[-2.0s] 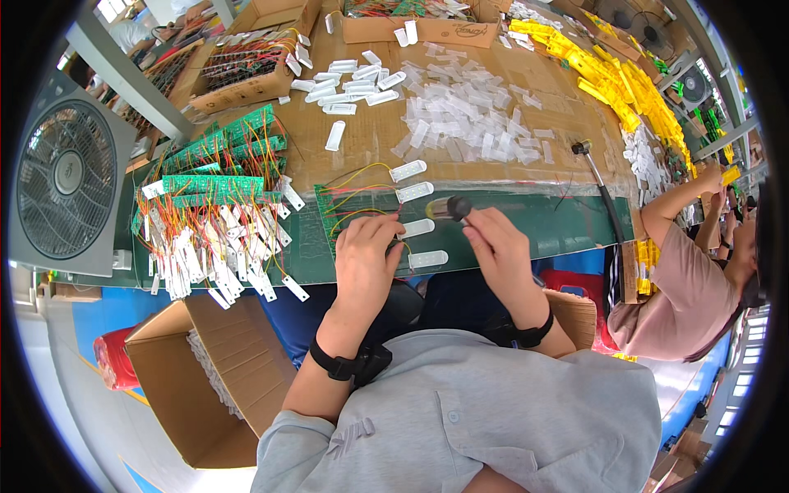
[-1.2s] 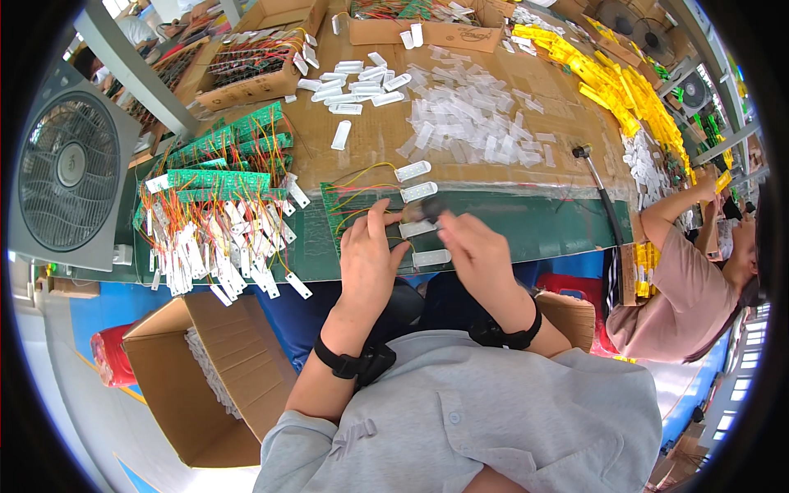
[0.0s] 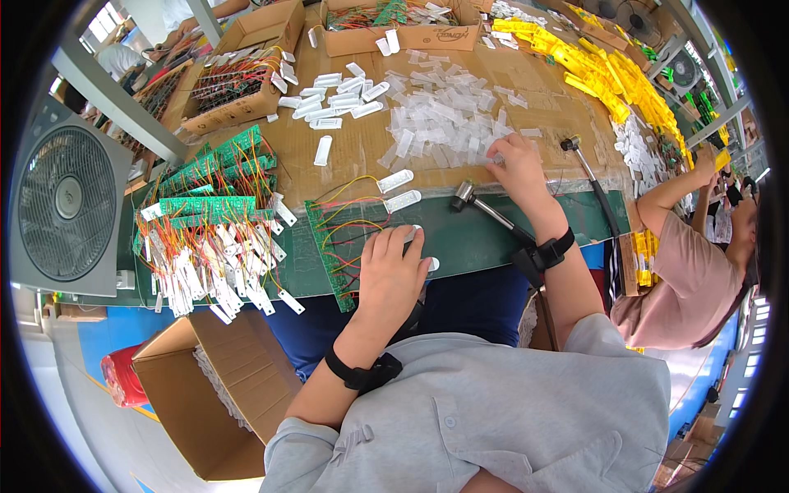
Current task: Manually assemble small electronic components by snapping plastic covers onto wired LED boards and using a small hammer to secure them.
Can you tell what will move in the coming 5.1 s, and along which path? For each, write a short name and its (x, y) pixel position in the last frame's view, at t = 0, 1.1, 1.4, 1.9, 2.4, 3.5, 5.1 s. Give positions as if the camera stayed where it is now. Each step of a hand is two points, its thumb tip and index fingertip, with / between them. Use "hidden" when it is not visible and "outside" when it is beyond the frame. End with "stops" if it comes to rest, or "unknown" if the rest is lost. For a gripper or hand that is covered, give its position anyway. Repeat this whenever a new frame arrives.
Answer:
clear plastic cover: (496, 158) (405, 242) (406, 242) (407, 245) (408, 248) (412, 237) (408, 243)
left hand: (425, 263)/(421, 231) (386, 244)/(390, 226) (388, 246)/(387, 224) (388, 250)/(392, 228) (388, 252)/(388, 220) (394, 258)/(396, 220) (394, 259)/(395, 246)
right hand: (492, 164)/(494, 154) (421, 243)/(423, 237) (421, 242)/(424, 236) (422, 246)/(423, 239) (422, 250)/(424, 242) (430, 236)/(431, 230) (420, 250)/(413, 236)

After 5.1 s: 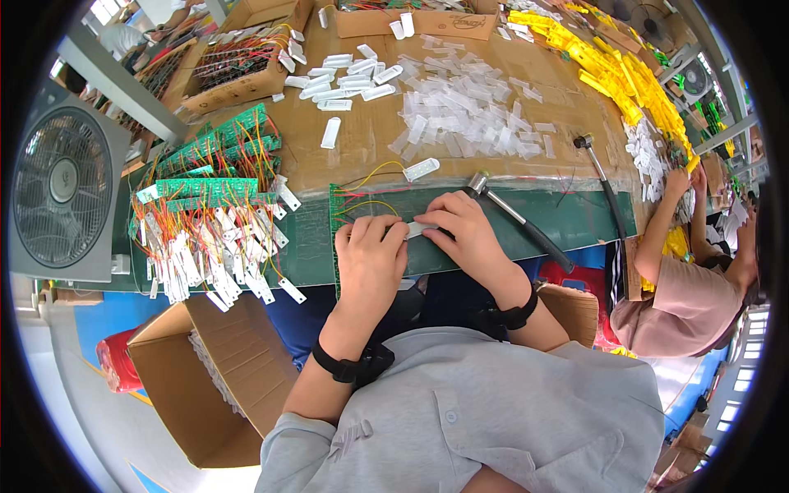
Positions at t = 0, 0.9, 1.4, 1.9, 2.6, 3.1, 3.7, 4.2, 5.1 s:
small hammer with black grip: (519, 219) (508, 214) (482, 224) (439, 238) (511, 208) (520, 211) stops
clear plastic cover: hidden hidden hidden hidden hidden hidden (421, 200) (419, 228) (418, 229)
left hand: (400, 245)/(402, 231) (400, 240)/(409, 226) (402, 240)/(410, 226) (402, 242)/(397, 214) (401, 241)/(405, 219) (409, 244)/(414, 224) (400, 239)/(407, 226) (397, 222)/(400, 204) (398, 226)/(404, 189)
right hand: (426, 237)/(421, 221) (488, 202)/(491, 190) (462, 230)/(459, 205) (432, 239)/(424, 218) (488, 196)/(486, 178) (466, 149)/(475, 144) (434, 195)/(432, 188) (434, 226)/(430, 220) (430, 226)/(432, 222)

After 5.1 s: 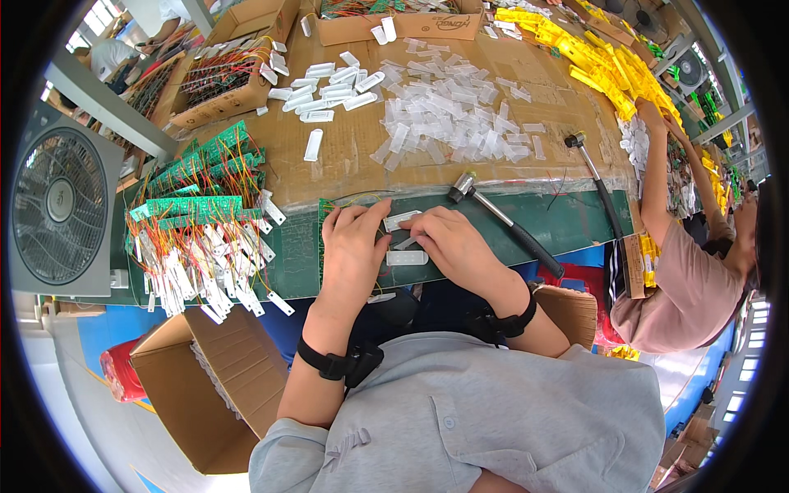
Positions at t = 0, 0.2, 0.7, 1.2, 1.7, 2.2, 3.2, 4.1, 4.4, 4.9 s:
small hammer with black grip: (508, 222) (508, 222) (508, 222) (508, 222) (508, 222) (483, 221) (444, 239) (490, 213) stops
green circuit board with wired white LED modules: (323, 249) (322, 249) (325, 249) (325, 249) (325, 249) (326, 251) (325, 251) (333, 255) (329, 261) (355, 260)
clear plastic cover: (404, 243) (404, 241) (404, 220) (401, 222) (406, 219) (408, 219) (400, 224) hidden hidden (415, 222)
left hand: (385, 240)/(389, 203) (385, 241)/(386, 202) (385, 242)/(385, 202) (386, 242)/(388, 206) (388, 241)/(392, 222) (388, 240)/(393, 224) (388, 239)/(376, 199) (365, 229)/(362, 197) (317, 251)/(306, 248) (353, 253)/(346, 240)
right hand: (416, 239)/(419, 236) (417, 236)/(419, 233) (426, 227)/(426, 215) (414, 225)/(409, 217) (443, 214)/(445, 204) (467, 209)/(473, 204) (423, 228)/(413, 210) (401, 254)/(392, 225) (392, 256)/(388, 225) (361, 305)/(377, 275)

